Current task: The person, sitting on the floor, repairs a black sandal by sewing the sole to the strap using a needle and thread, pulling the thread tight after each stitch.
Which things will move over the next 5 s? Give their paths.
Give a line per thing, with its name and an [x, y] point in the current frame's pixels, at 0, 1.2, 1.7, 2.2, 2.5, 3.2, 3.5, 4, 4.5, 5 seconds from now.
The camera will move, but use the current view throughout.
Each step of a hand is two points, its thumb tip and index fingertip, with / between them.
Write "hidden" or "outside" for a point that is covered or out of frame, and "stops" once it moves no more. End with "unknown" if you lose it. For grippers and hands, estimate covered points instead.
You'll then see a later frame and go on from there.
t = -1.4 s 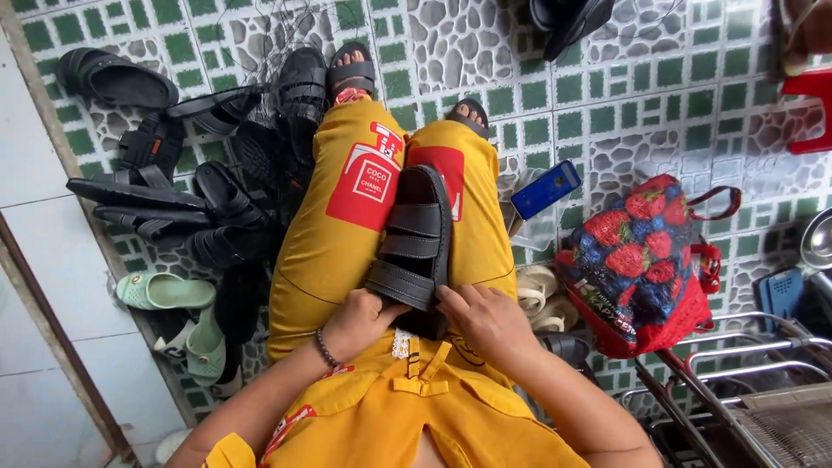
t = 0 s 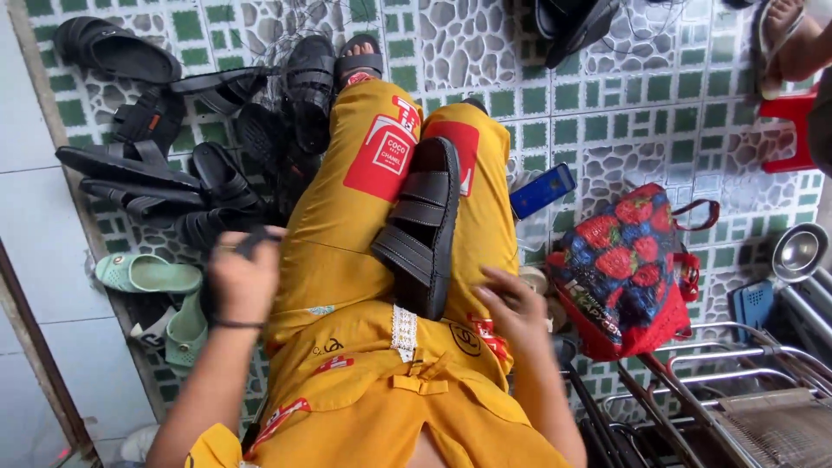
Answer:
sewing awl needle: [501, 294] [456, 299] [670, 320] [442, 271] [439, 269] [431, 278] [433, 277] [457, 289] [482, 302] [488, 287]
black sewing thread: [335, 248] [321, 269] [473, 268] [304, 219] [304, 219] [304, 219] [304, 219] [304, 219] [290, 268] [464, 272]
left hand: [273, 240]/[269, 245] [394, 323]/[402, 322] [324, 232]/[302, 203] [417, 285]/[411, 242] [430, 261]/[415, 241] [382, 319]/[379, 303] [413, 276]/[396, 282] [420, 277]/[400, 283] [412, 320]/[405, 316] [375, 268]/[373, 265]
right hand: [486, 292]/[496, 268] [430, 288]/[429, 294] [660, 281]/[654, 283] [457, 287]/[443, 265] [461, 289]/[442, 264] [435, 286]/[438, 273] [436, 287]/[435, 271] [490, 293]/[471, 267] [460, 310]/[470, 275] [474, 284]/[496, 255]

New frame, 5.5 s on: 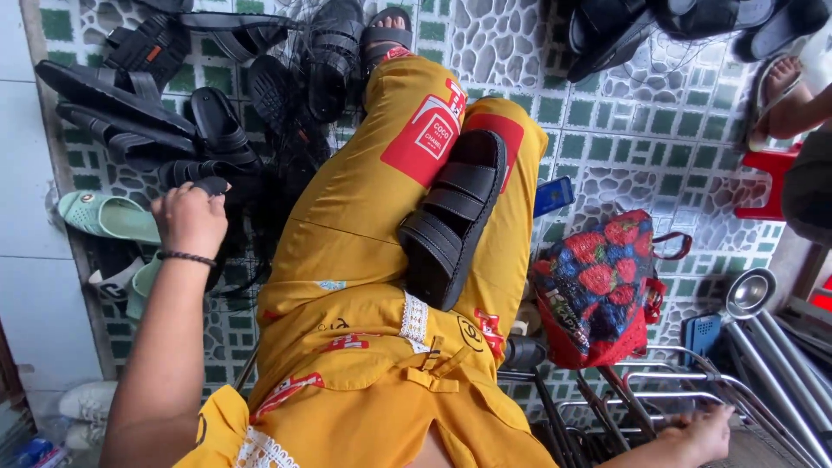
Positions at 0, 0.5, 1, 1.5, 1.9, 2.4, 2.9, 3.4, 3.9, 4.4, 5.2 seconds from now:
black three-strap sandal: [452, 218] [452, 218] [448, 227] [451, 208] [446, 214] [449, 210] [460, 203] [459, 193] [447, 209] stops
sewing awl needle: [503, 294] [501, 299] [496, 267] [492, 259] [458, 275] [460, 263] [462, 251] [463, 240] [454, 251] hidden hidden
black sewing thread: [345, 233] [340, 240] [334, 249] [316, 243] [321, 241] hidden hidden hidden hidden hidden [515, 243]
left hand: [225, 198]/[221, 193] [435, 304]/[440, 271] [427, 317]/[424, 326] [448, 288]/[441, 299] [421, 314]/[417, 320] [412, 252]/[401, 187] [439, 269]/[436, 223] [456, 230]/[454, 205] [420, 263]/[408, 208] [431, 258]/[414, 264] [446, 256]/[444, 236]
right hand: [723, 395]/[714, 399] [478, 287]/[474, 281] [468, 263]/[462, 273] [467, 250]/[464, 259] [438, 257]/[438, 264] [506, 275]/[492, 267] [479, 276]/[464, 246] [469, 258]/[460, 245] [459, 262]/[464, 259] [463, 263]/[468, 257] [519, 274]/[503, 253]

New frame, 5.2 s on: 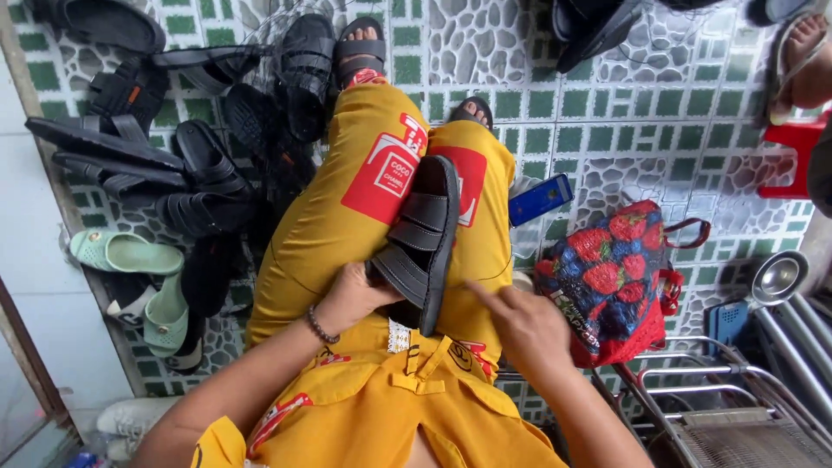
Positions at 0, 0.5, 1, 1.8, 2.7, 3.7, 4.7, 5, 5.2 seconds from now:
black three-strap sandal: [419, 242] [416, 247] [423, 242] [411, 254] [410, 261] [413, 247] stops
sewing awl needle: hidden hidden [522, 347] hidden [441, 329] [419, 290] [421, 300] [438, 308] [450, 313]
black sewing thread: [484, 277] [462, 285] [475, 319] [459, 312] [294, 288] hidden hidden hidden hidden
left hand: [413, 294]/[411, 273] [395, 358]/[392, 350] [408, 291]/[384, 293] [363, 290]/[344, 262] [388, 361]/[391, 369] [408, 271]/[397, 264] [391, 342]/[385, 329] [400, 290]/[379, 300] [396, 297]/[378, 310]
right hand: [492, 307]/[474, 286] [478, 319]/[483, 298] [496, 334]/[504, 323] unknown

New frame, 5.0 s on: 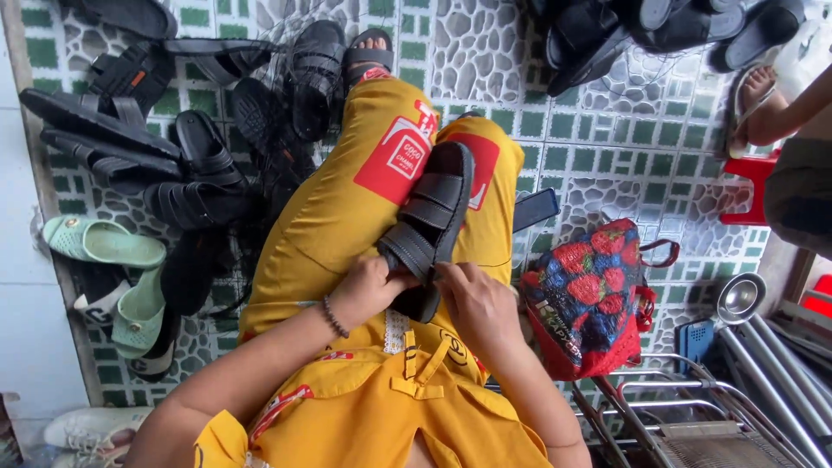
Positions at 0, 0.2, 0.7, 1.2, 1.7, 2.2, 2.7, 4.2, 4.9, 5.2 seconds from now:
sewing awl needle: [457, 285] [468, 291] [492, 305] [515, 319] [502, 309] [489, 299] [475, 289] [445, 256] [439, 261] hidden
black sewing thread: hidden hidden [478, 283] [479, 270] [326, 238] [476, 290] [323, 277] hidden hidden hidden
left hand: [416, 272]/[394, 281] [412, 278]/[392, 290] [410, 299]/[383, 304] [407, 275]/[383, 285] [241, 216]/[237, 215] [373, 275]/[361, 258] [405, 305]/[413, 318] [440, 242]/[454, 206] [436, 242]/[451, 189] [369, 292]/[367, 255]
right hand: [441, 287]/[439, 268] [453, 289]/[447, 272] [505, 314]/[507, 289] [493, 307]/[494, 298] [564, 323]/[563, 318] [508, 300]/[513, 283] [440, 278]/[434, 284] [462, 282]/[451, 256] [449, 274]/[442, 262] [441, 277]/[443, 268]

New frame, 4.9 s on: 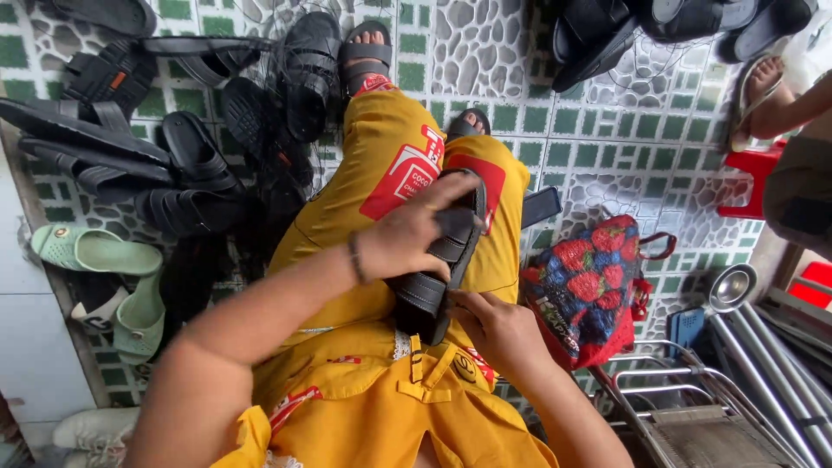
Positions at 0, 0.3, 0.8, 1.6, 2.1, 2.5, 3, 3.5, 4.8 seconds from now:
black three-strap sandal: [445, 254] [437, 257] [443, 262] [442, 257] [441, 250] [469, 273] [503, 290] [430, 261] [434, 276]
sewing awl needle: [450, 296] hidden hidden hidden hidden hidden hidden [404, 292] hidden
black sewing thread: hidden hidden hidden hidden [483, 305] hidden hidden hidden [485, 323]
left hand: [446, 277]/[462, 223] [379, 326]/[376, 290] [429, 377]/[429, 373] [428, 300]/[408, 314] [417, 345]/[408, 351] [418, 302]/[391, 313] [392, 320]/[382, 326] [379, 319]/[377, 321] [349, 287]/[333, 261]
right hand: [460, 310]/[453, 297] [452, 310]/[452, 299] [459, 312]/[459, 306] [476, 316]/[467, 298] [481, 325]/[493, 301] [488, 356]/[488, 347] [493, 312]/[492, 300] [418, 290]/[424, 287] unknown

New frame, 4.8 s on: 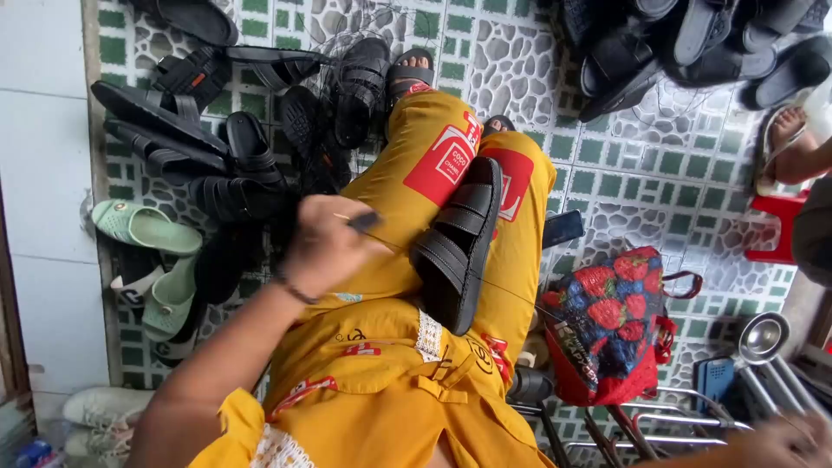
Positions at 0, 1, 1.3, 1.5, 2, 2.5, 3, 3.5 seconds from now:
black three-strap sandal: [459, 242] [452, 249] [461, 244] [466, 240] [470, 226] [463, 232] [454, 241] [465, 234]
black sewing thread: [504, 290] [513, 277] [516, 273] hidden hidden hidden hidden hidden
left hand: [379, 245]/[368, 216] [414, 334]/[418, 327] [390, 253]/[379, 197] [442, 286]/[444, 244] [457, 239]/[458, 247] [405, 282]/[404, 254] [442, 332]/[450, 315] [459, 282]/[443, 277]

